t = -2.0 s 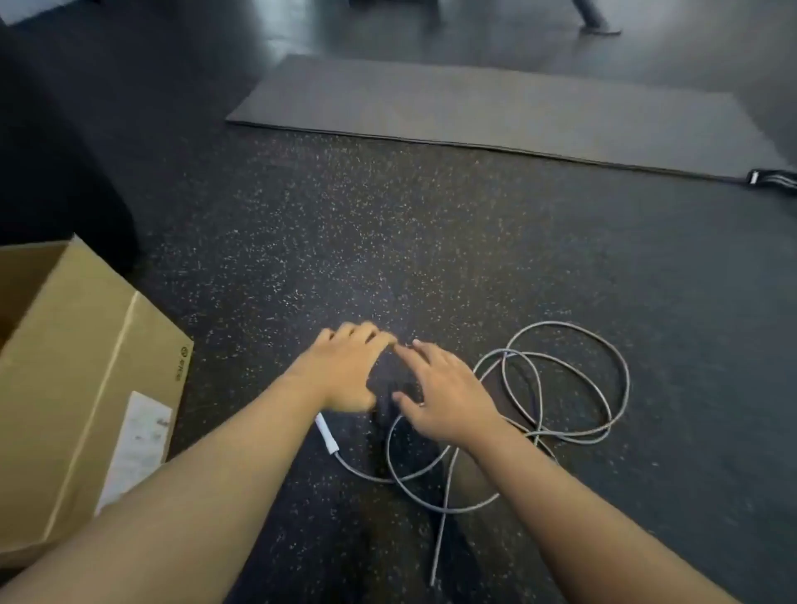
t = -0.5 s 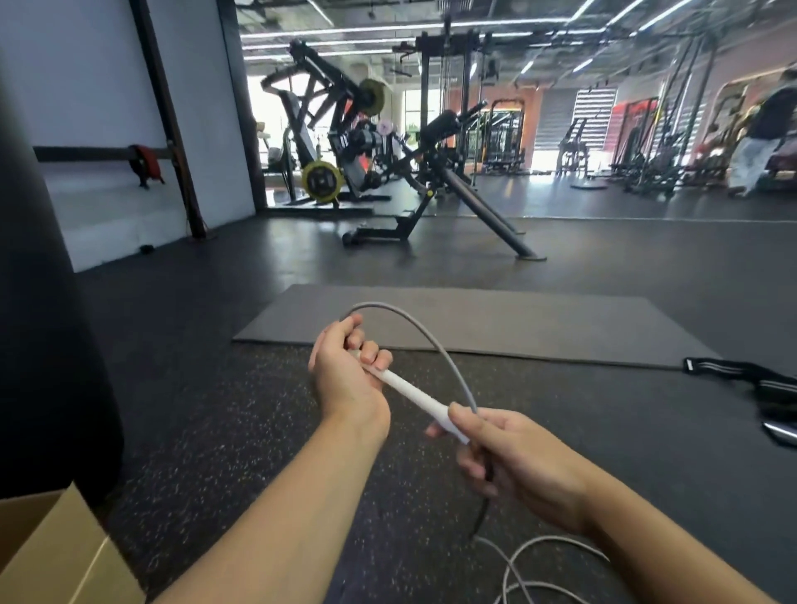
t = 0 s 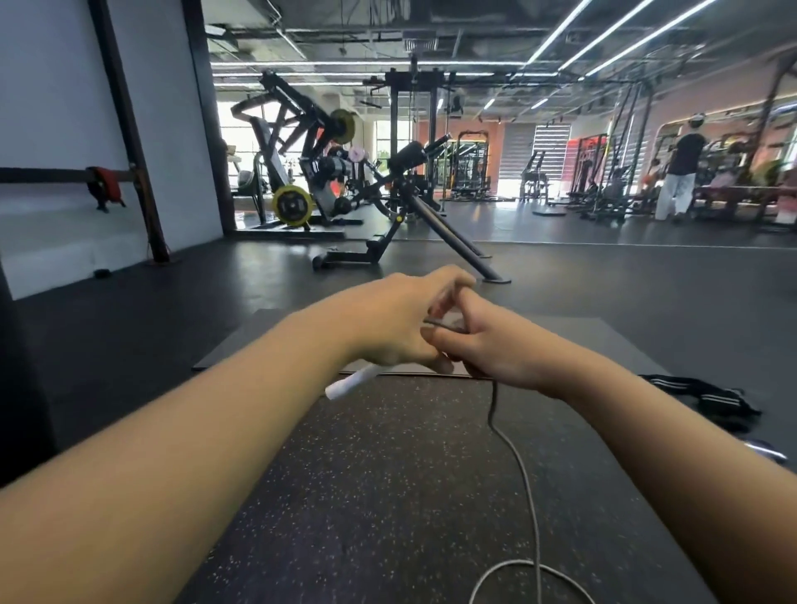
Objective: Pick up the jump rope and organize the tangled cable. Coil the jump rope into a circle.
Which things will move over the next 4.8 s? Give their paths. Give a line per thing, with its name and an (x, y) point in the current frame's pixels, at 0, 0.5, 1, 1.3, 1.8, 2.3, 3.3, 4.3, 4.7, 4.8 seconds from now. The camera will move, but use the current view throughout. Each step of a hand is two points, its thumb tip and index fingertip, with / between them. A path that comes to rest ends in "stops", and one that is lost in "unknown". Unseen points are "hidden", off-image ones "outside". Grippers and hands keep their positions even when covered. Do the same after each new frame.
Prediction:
gray jump rope with white handle: (436, 342) (403, 340) (434, 236) (409, 201) (449, 260) (413, 272) (424, 223) (434, 226) (376, 204) (387, 226)
left hand: (452, 364)/(474, 277) (462, 286)/(446, 318) (340, 170)/(378, 188) (313, 214)/(346, 214) (459, 211)/(462, 124) (433, 183)/(420, 223) (403, 244)/(324, 179) (412, 179)/(377, 215) (352, 225)/(352, 255) (391, 247)/(358, 269)
right hand: (418, 332)/(432, 319) (448, 280)/(455, 279) (476, 238)/(435, 302) (477, 203)/(464, 232) (434, 177)/(434, 212) (457, 229)/(457, 270) (427, 169)/(433, 216) (458, 178)/(421, 210) (403, 225)/(391, 221) (415, 207)/(395, 217)

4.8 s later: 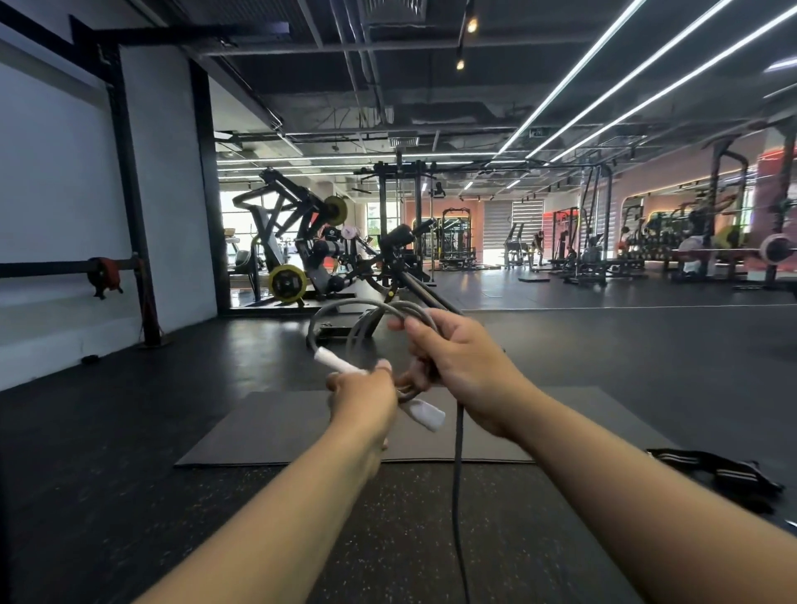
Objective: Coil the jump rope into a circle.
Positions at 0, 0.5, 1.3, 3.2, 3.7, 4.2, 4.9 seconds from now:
gray jump rope with white handle: (380, 342) (409, 363) (377, 322) (350, 276) (371, 283) (417, 312) (403, 399)
left hand: (384, 356)/(352, 376) (414, 323)/(413, 314) (348, 256)/(344, 292) (322, 277)/(322, 296) unknown
right hand: (405, 325)/(387, 332) (408, 309)/(399, 313) (460, 291)/(482, 325) (472, 270)/(464, 296) (401, 320)/(403, 321) (426, 299)/(421, 330) (386, 349)/(399, 364)

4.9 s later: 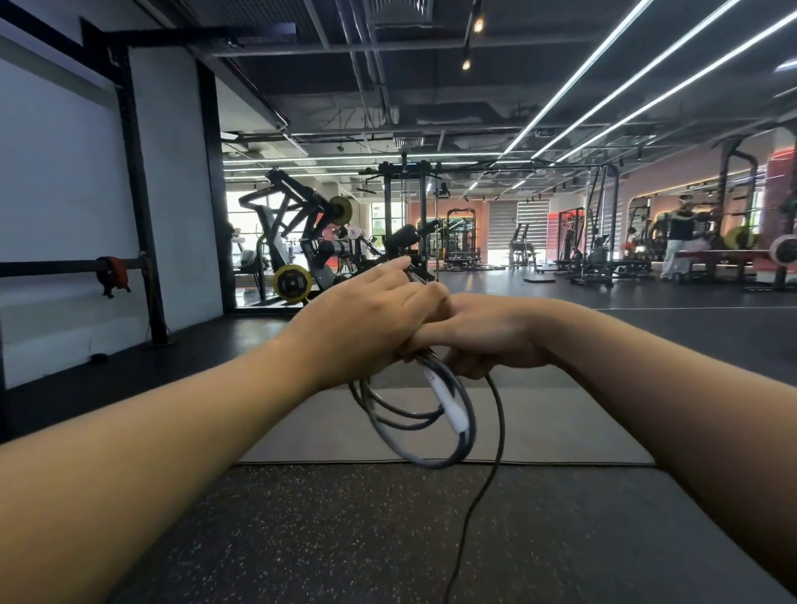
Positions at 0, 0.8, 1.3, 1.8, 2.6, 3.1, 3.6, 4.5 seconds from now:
gray jump rope with white handle: (417, 399) (382, 312) (394, 319) (429, 375) (397, 290) (418, 361) (380, 362) (364, 324)
left hand: (410, 328)/(428, 307) (370, 313)/(385, 349) (425, 340)/(349, 338) (434, 321)/(424, 311) (387, 323)/(414, 319) (396, 325)/(402, 217) (394, 323)/(381, 334) (350, 342)/(361, 351)
right hand: (399, 348)/(413, 363) (462, 306)/(426, 303) (424, 299)/(435, 336) (423, 328)/(443, 332) (409, 317)/(426, 295) (418, 320)/(412, 299) (413, 308)/(441, 340) (385, 345)/(388, 356)

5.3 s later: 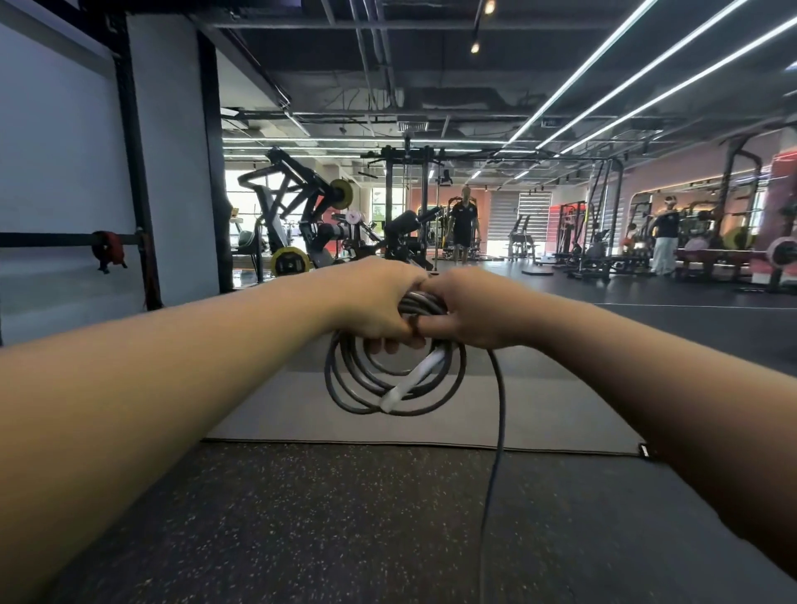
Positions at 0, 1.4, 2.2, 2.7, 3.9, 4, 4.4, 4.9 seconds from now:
gray jump rope with white handle: (398, 364) (403, 257) (402, 404) (376, 342) (403, 398) (415, 403) (362, 359) (355, 284)
left hand: (423, 336)/(428, 309) (366, 279)/(394, 310) (415, 344)/(415, 310) (352, 307)/(367, 317) (385, 346)/(428, 242) (404, 363)/(473, 264) (350, 305)/(349, 309) (337, 302)/(349, 299)
right hand: (415, 327)/(426, 328) (408, 289)/(447, 257) (408, 342)/(407, 344) (500, 315)/(545, 334) (394, 341)/(404, 361) (406, 349)/(414, 366) (417, 316)/(438, 342) (454, 243)/(449, 280)

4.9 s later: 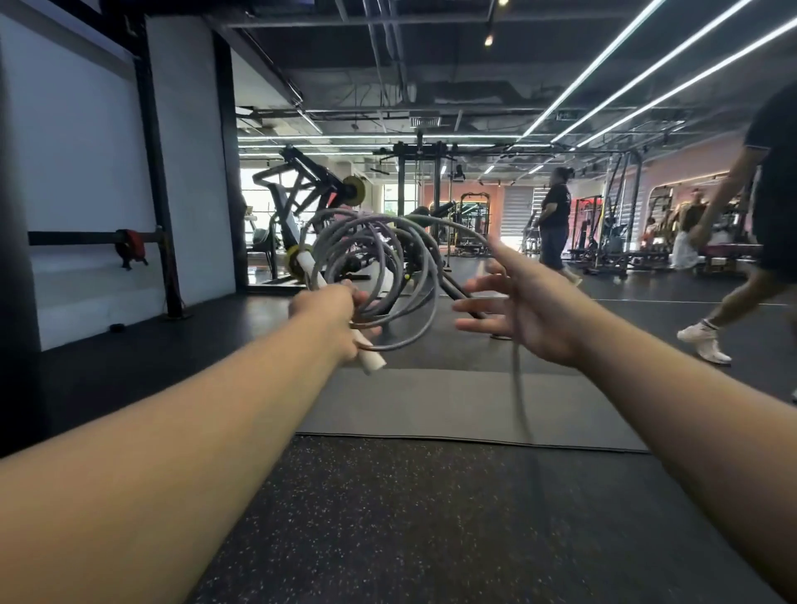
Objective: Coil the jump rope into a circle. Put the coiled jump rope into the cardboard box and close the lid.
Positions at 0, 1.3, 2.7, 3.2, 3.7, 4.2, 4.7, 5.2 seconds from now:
gray jump rope with white handle: (374, 276) (407, 344) (376, 316) (350, 373) (43, 457) outside outside outside
left hand: (357, 294)/(368, 292) (406, 288)/(399, 292) (361, 339)/(309, 332) (346, 318)/(329, 327) (79, 415)/(68, 391) outside outside outside
right hand: (473, 235)/(467, 272) (441, 312)/(456, 321) (410, 312)/(410, 312) (357, 336)/(357, 331) (131, 406)/(120, 394) outside outside outside

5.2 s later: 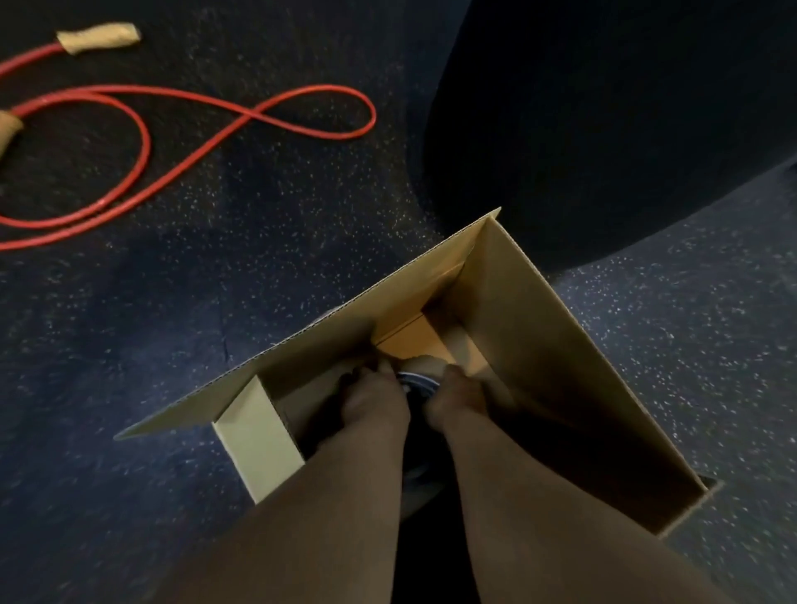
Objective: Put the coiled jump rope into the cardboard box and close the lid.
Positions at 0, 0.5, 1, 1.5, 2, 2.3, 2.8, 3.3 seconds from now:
gray jump rope with white handle: (417, 405) (402, 494) (402, 494) (402, 494) hidden hidden hidden hidden
brown cardboard box: (423, 399) (423, 399) (423, 430) (417, 437) (414, 429) (411, 422) stops
left hand: (399, 392)/(380, 361) (370, 427)/(382, 380) (372, 480)/(318, 351) (355, 435)/(337, 306) (419, 424)/(425, 372) (406, 447)/(418, 376) (395, 460)/(404, 390) (390, 467)/(405, 403)
right hand: (436, 401)/(446, 373) (526, 342)/(537, 310) (406, 452)/(443, 396) (504, 436)/(544, 361) (456, 456)/(515, 398) (419, 438)/(470, 384) (440, 420)/(466, 360) (447, 414)/(457, 350)

